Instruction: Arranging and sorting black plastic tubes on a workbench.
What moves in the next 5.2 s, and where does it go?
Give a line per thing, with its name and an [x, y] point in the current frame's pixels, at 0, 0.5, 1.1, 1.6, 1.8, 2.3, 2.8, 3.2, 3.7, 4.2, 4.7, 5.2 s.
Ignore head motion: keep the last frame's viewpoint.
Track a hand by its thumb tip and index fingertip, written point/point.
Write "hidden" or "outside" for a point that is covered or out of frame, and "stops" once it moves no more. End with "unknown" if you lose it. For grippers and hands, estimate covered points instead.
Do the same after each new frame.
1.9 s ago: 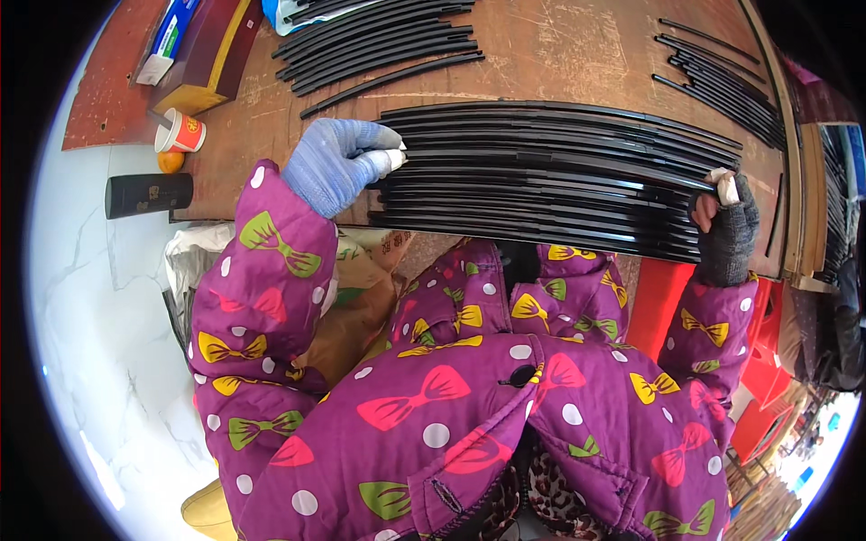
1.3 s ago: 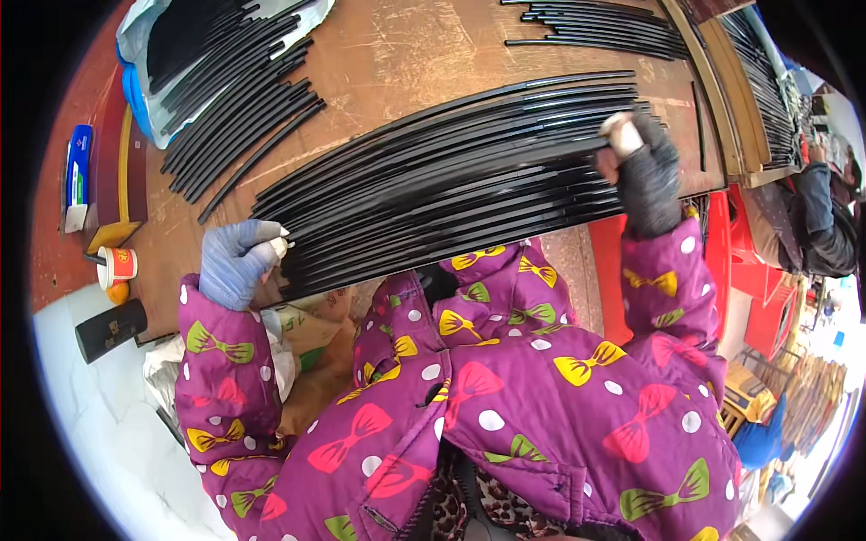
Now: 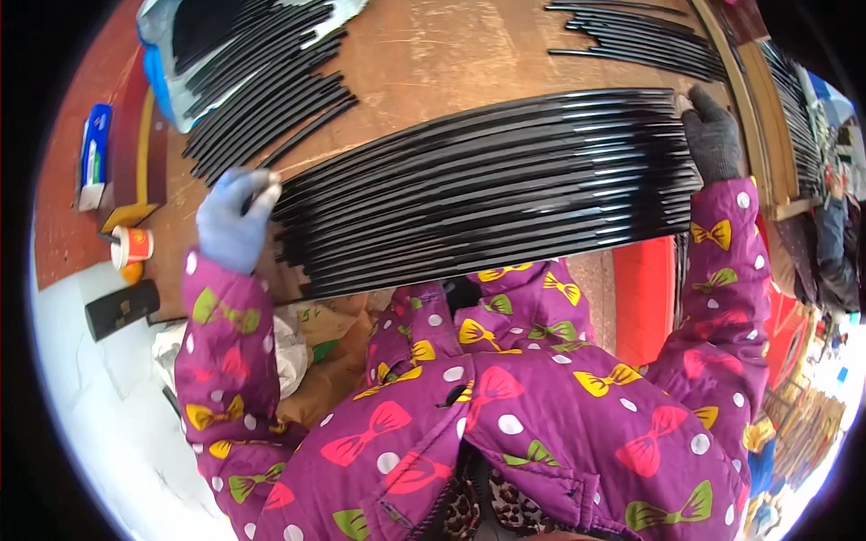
thick black plastic tube: [296, 138] [301, 144] [324, 180] [340, 190] [345, 192] [339, 199] [336, 199] [337, 203] [344, 203] [328, 216] [346, 211] [356, 216]
thin black plastic tube: hidden [623, 59] [565, 137] [574, 150] [576, 155] [581, 181] [574, 176] [571, 176] [570, 176] [560, 148] [549, 172] [493, 189]
left hand: [271, 186]/[271, 174] [287, 159]/[281, 139] [316, 198]/[311, 175] [327, 209]/[329, 185] [333, 209]/[335, 186] [322, 217]/[325, 194] [321, 217]/[325, 194] [322, 221]/[326, 200] [329, 222]/[336, 200] [310, 235]/[316, 213] [339, 227]/[343, 202] [362, 226]/[364, 198]
right hand: [686, 98]/[693, 91] [649, 68]/[632, 42] [573, 143]/[560, 120] [582, 155]/[567, 137] [586, 158]/[570, 141] [585, 183]/[578, 158] [573, 185]/[567, 163] [571, 185]/[566, 163] [569, 186]/[564, 165] [675, 115]/[680, 83] [679, 138]/[654, 133] [559, 176]/[536, 170]

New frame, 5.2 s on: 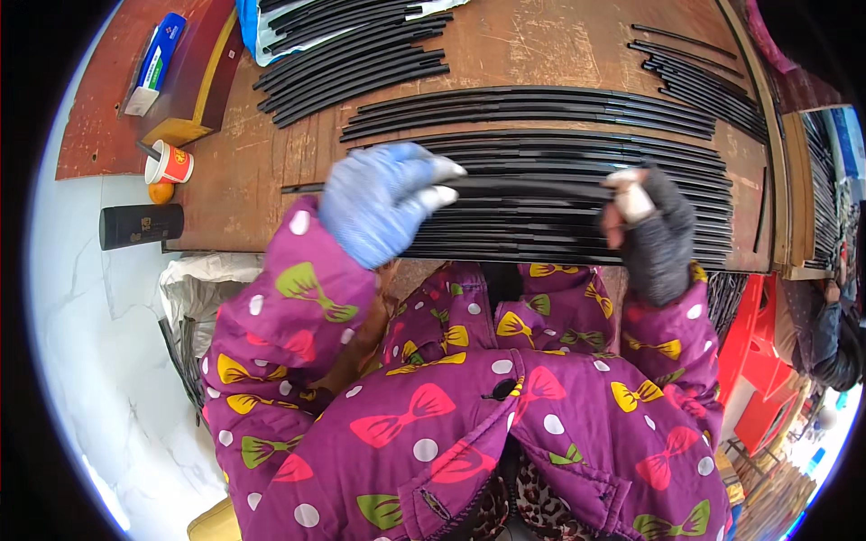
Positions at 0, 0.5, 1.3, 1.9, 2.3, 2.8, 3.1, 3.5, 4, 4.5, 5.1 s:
thick black plastic tube: [440, 184] [438, 170] [464, 157] [435, 152] hidden hidden hidden hidden hidden hidden hidden
thin black plastic tube: [575, 189] [610, 176] [647, 163] [651, 156] hidden hidden hidden hidden hidden hidden hidden
thick black plastic tube: hidden hidden hidden [364, 89] [364, 89] [371, 96] [376, 94] [411, 130] [443, 159] [426, 169] [474, 191]
thin black plastic tube: hidden hidden hidden hidden hidden [718, 114] [722, 115] [665, 158] [638, 166] [632, 172] [579, 196]
left hand: [443, 194]/[451, 169] [363, 184]/[369, 174] [358, 174]/[365, 166] [336, 170]/[340, 160] [354, 101]/[356, 92] [365, 103]/[365, 80] [382, 100]/[377, 79] [423, 140]/[419, 119] [446, 168]/[454, 144] [421, 176]/[423, 156] [477, 197]/[482, 187]
right hand: [632, 191]/[611, 183] [688, 182]/[672, 177] [711, 175]/[702, 169] [746, 172]/[741, 168] [698, 121]/[694, 109] [709, 112]/[707, 96] [717, 115]/[706, 96] [632, 152]/[617, 121] [589, 173]/[578, 142] [742, 155]/[743, 131] [593, 209]/[584, 192]

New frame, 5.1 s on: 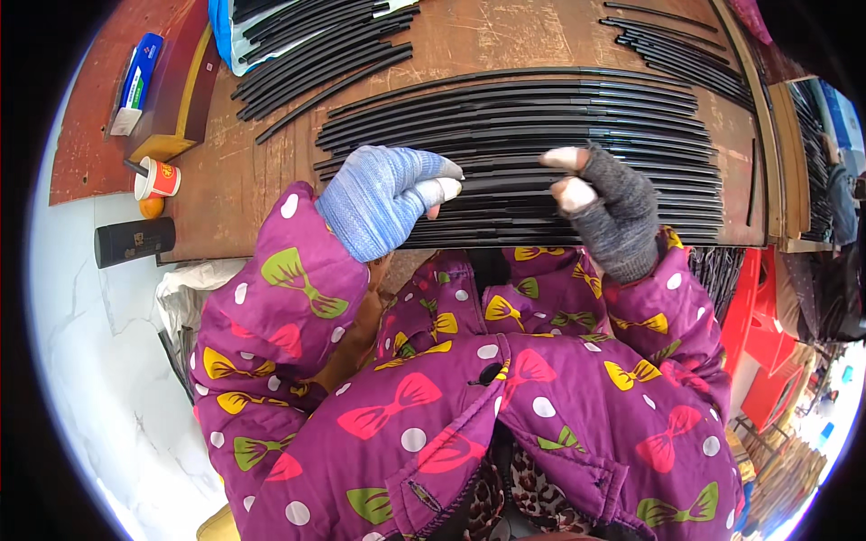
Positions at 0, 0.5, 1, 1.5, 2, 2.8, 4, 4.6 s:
thick black plastic tube: [440, 181] [432, 180] [412, 171] [437, 154] [450, 156] [446, 164] hidden hidden
thin black plastic tube: [548, 176] [583, 158] [582, 159] [612, 146] [631, 147] [627, 156] hidden hidden
thick black plastic tube: [332, 89] [332, 89] [332, 89] [332, 89] [332, 89] [332, 89] [320, 98] [383, 109]
thin black plastic tube: hidden hidden hidden hidden hidden hidden [692, 82] [661, 113]
left hand: [445, 187]/[450, 177] [368, 194]/[374, 200] [355, 194]/[352, 177] [329, 185]/[332, 170] [327, 176]/[337, 173] [325, 180]/[334, 175] [315, 102]/[312, 88] [365, 116]/[375, 98]
right hand: [562, 188]/[553, 172] [685, 140]/[670, 141] [683, 150]/[671, 151] [690, 145]/[677, 143] [706, 145]/[695, 145] [703, 154]/[693, 148] [686, 76]/[682, 68] [626, 110]/[609, 78]

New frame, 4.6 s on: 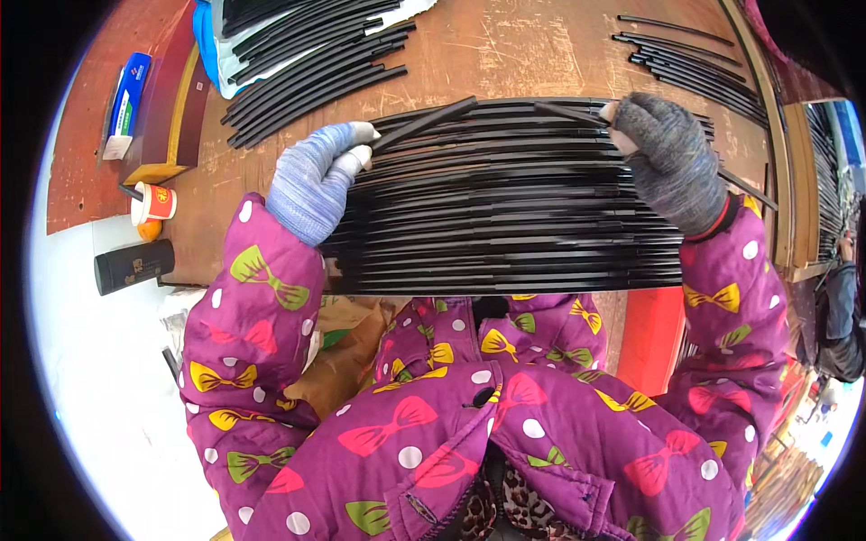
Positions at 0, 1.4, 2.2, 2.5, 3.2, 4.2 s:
thick black plastic tube: [376, 145] [377, 191] [400, 209] [398, 214] [361, 207] [375, 203]
thin black plastic tube: [666, 149] [588, 150] [553, 197] [539, 201] [557, 191] [574, 194]
left hand: [358, 151]/[367, 130] [367, 202]/[372, 180] [413, 216]/[423, 196] [403, 220]/[407, 199] [353, 219]/[355, 203] [363, 224]/[366, 204]
right hand: [630, 144]/[614, 111] [697, 115]/[693, 84] [611, 194]/[592, 189] [611, 190]/[584, 184] [680, 176]/[662, 172] [694, 189]/[678, 180]

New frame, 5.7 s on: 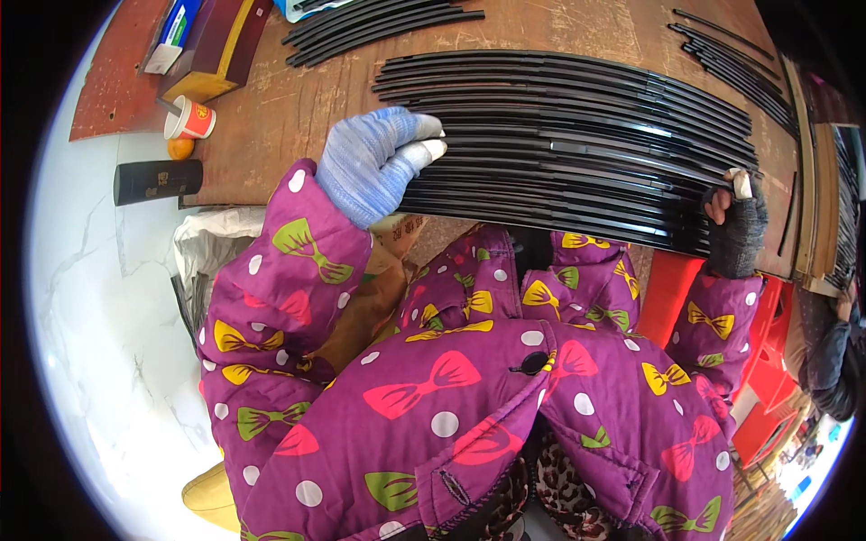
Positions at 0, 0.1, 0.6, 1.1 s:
thick black plastic tube: [447, 139] [446, 141] [499, 138] [512, 124]
thin black plastic tube: [643, 160] [641, 160] [676, 157] [703, 159]
left hand: [434, 147]/[439, 127] [434, 147]/[437, 128] [416, 137]/[425, 136] [356, 130]/[368, 125]
right hand: [746, 181]/[730, 172] [748, 183]/[732, 173] [755, 171]/[742, 168] [782, 186]/[760, 174]

